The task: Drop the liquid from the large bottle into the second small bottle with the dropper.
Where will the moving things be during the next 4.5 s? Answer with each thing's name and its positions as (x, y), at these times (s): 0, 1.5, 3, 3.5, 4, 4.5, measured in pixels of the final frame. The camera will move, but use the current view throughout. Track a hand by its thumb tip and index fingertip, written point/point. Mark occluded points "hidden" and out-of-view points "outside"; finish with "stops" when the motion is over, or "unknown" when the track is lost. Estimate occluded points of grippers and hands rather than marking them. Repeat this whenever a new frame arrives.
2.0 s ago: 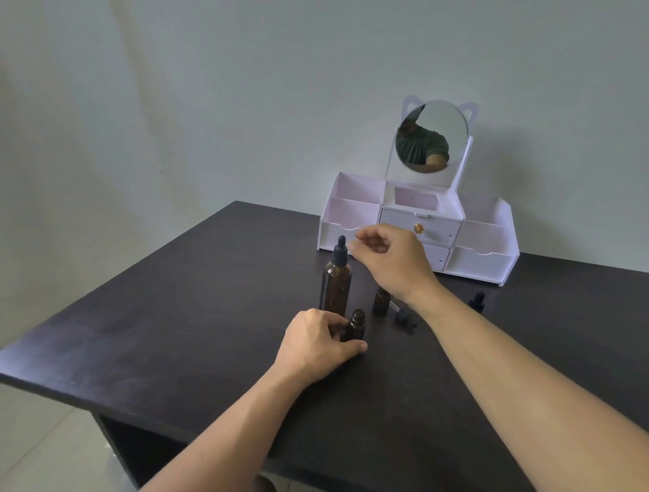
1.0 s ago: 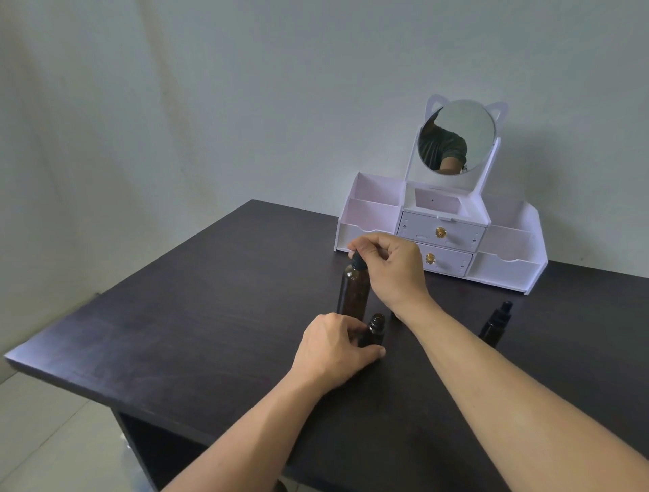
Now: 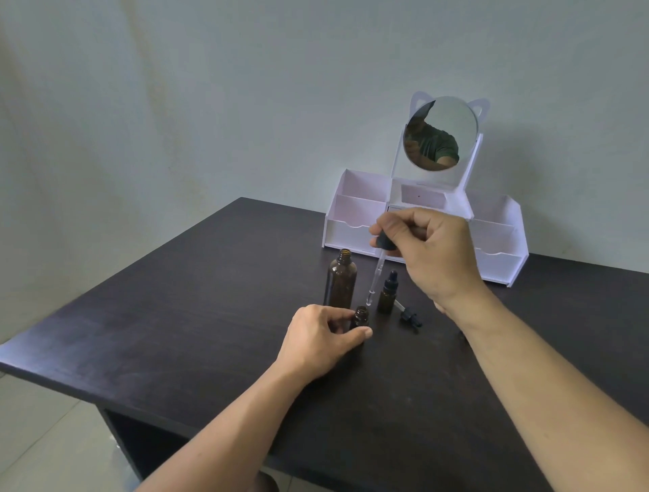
large black-capped glass dropper: (384, 244) (361, 206) (355, 228) (387, 214) (379, 255) (380, 251)
right hand: (385, 216)/(377, 224) (362, 179)/(356, 188) (356, 206)/(347, 215) (389, 186)/(379, 196) (380, 228)/(370, 237) (381, 223)/(370, 234)

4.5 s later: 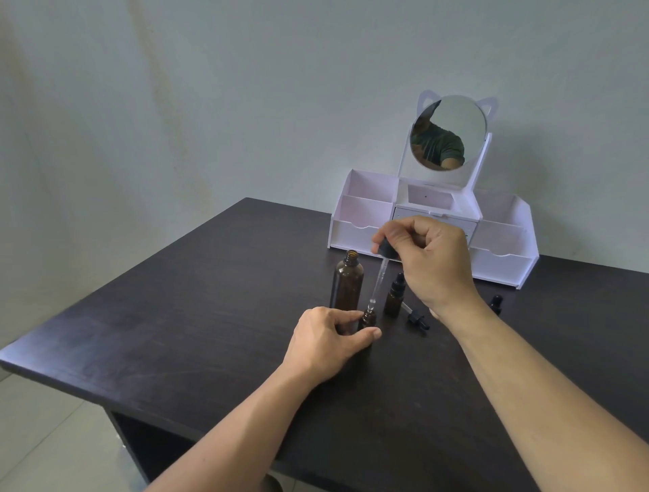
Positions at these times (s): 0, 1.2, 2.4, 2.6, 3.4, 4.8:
large black-capped glass dropper: (387, 253) (353, 254) (405, 233) (401, 246) (388, 261) (352, 252)
right hand: (388, 224)/(377, 235) (356, 230)/(340, 240) (417, 207)/(398, 216) (412, 219)/(392, 231) (393, 235)/(376, 249) (359, 226)/(343, 240)

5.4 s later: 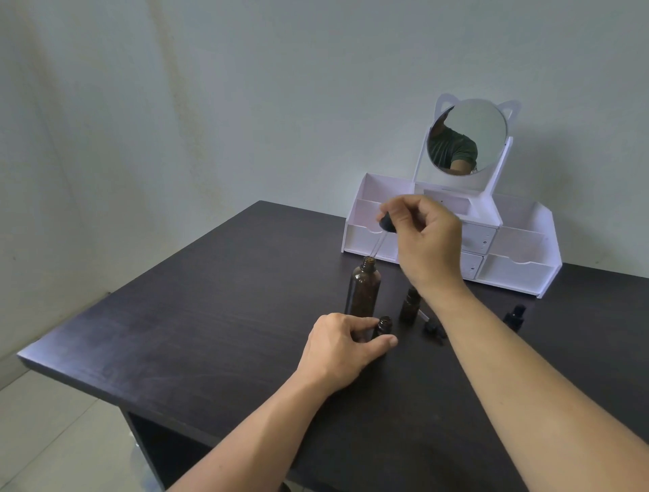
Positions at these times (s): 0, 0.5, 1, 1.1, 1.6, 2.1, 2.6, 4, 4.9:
large black-capped glass dropper: (387, 225) (416, 241) (407, 265) (407, 268) (406, 271) (413, 227) (396, 201) (418, 199) (402, 268)
right hand: (392, 200)/(385, 208) (420, 208)/(417, 219) (406, 235)/(404, 245) (406, 237)/(402, 249) (403, 242)/(399, 255) (417, 194)/(414, 202) (399, 167)/(397, 177) (427, 166)/(420, 176) (398, 241)/(395, 252)

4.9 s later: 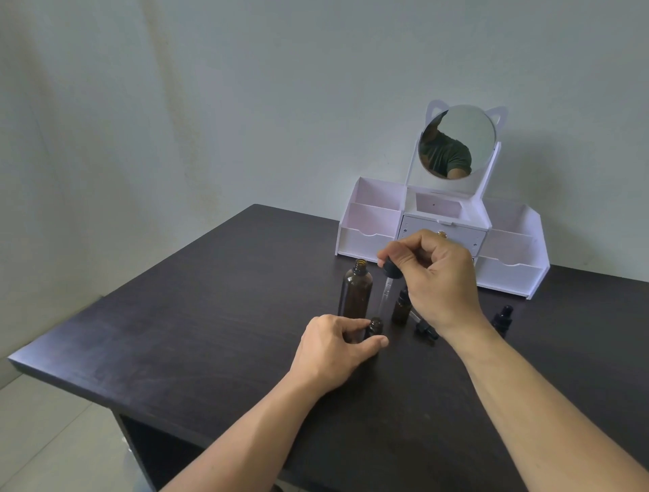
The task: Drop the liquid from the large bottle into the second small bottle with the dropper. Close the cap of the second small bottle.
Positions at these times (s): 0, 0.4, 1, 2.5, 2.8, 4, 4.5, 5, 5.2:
large black-capped glass dropper: (392, 270) (395, 199) (362, 264) stops
small black dropper cap: (424, 330) (424, 330) (424, 330) (407, 307) (383, 310) (376, 322) (375, 318) (378, 320) (383, 322)
left hand: (385, 330)/(365, 307) (386, 330)/(364, 308) (385, 329)/(364, 305) (385, 341)/(375, 329) (386, 341)/(372, 332) (385, 342)/(374, 333) (382, 341)/(370, 343) (383, 342)/(375, 340) (391, 345)/(379, 328)
right hand: (388, 243)/(385, 254) (397, 169)/(395, 178) (354, 242)/(354, 247) (399, 312)/(391, 302) (390, 305)/(365, 300) (368, 303)/(384, 308) (373, 324)/(356, 297) (376, 322)/(389, 294) (413, 378)/(406, 335)

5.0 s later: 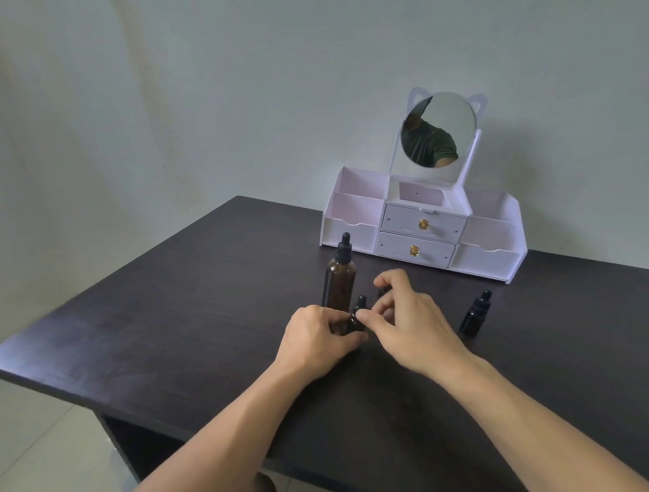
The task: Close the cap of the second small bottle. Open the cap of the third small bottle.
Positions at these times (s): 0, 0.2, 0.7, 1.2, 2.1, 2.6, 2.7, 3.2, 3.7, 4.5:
small amber glass bottle: (355, 326) (362, 328) (423, 323) (428, 307) stops
small black dropper cap: (360, 307) (366, 309) (431, 307) (436, 288) stops
small amber glass bottle: (472, 323) (472, 323) (472, 323) (472, 323) (472, 323) (461, 328) (449, 330) (385, 329) (376, 330) (376, 330)
small black dropper cap: (482, 303) (482, 303) (482, 303) (482, 303) (482, 303) (469, 309) (457, 311) (395, 308) (384, 309) (384, 300)
left hand: (366, 329)/(359, 328) (375, 332)/(362, 316) (436, 329)/(420, 319) (437, 310)/(415, 312) (476, 340)/(449, 316) (466, 333)/(446, 324) (452, 336)/(433, 324) (393, 337)/(379, 327) (394, 332)/(373, 331) (389, 332)/(371, 329)
right hand: (358, 309)/(371, 282) (395, 363)/(389, 321) (482, 404)/(487, 341) (470, 353)/(487, 310) (495, 336)/(491, 322) (495, 334)/(505, 318) (494, 335)/(505, 319) (390, 315)/(388, 290) (371, 311)/(375, 308) (392, 292)/(370, 296)

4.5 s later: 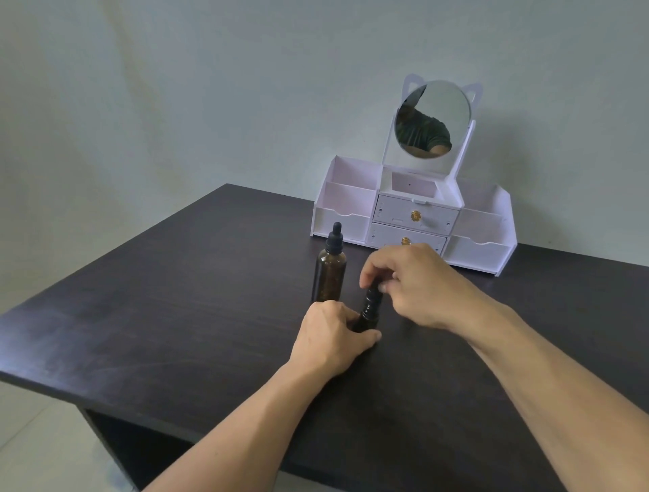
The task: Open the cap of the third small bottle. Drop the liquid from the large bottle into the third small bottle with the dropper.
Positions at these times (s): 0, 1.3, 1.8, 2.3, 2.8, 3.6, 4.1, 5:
large black-capped glass dropper: (335, 241) (335, 241) (335, 243) (336, 240) (391, 172) (392, 252) (396, 204) (342, 207)
small black dropper cap: (375, 292) (400, 304) stops
left hand: (380, 324)/(362, 321) (381, 323)/(365, 318) (379, 322)/(364, 317) (381, 322)/(365, 314) (384, 317)/(366, 306) (381, 316)/(364, 303) (380, 317)/(366, 315) (381, 317)/(366, 317)
right hand: (384, 284)/(361, 287) (344, 227)/(347, 225) (326, 223)/(328, 227) (331, 217)/(327, 225) (396, 144)/(386, 149) (392, 229)/(383, 233) (399, 176)/(388, 183) (340, 183)/(333, 192)

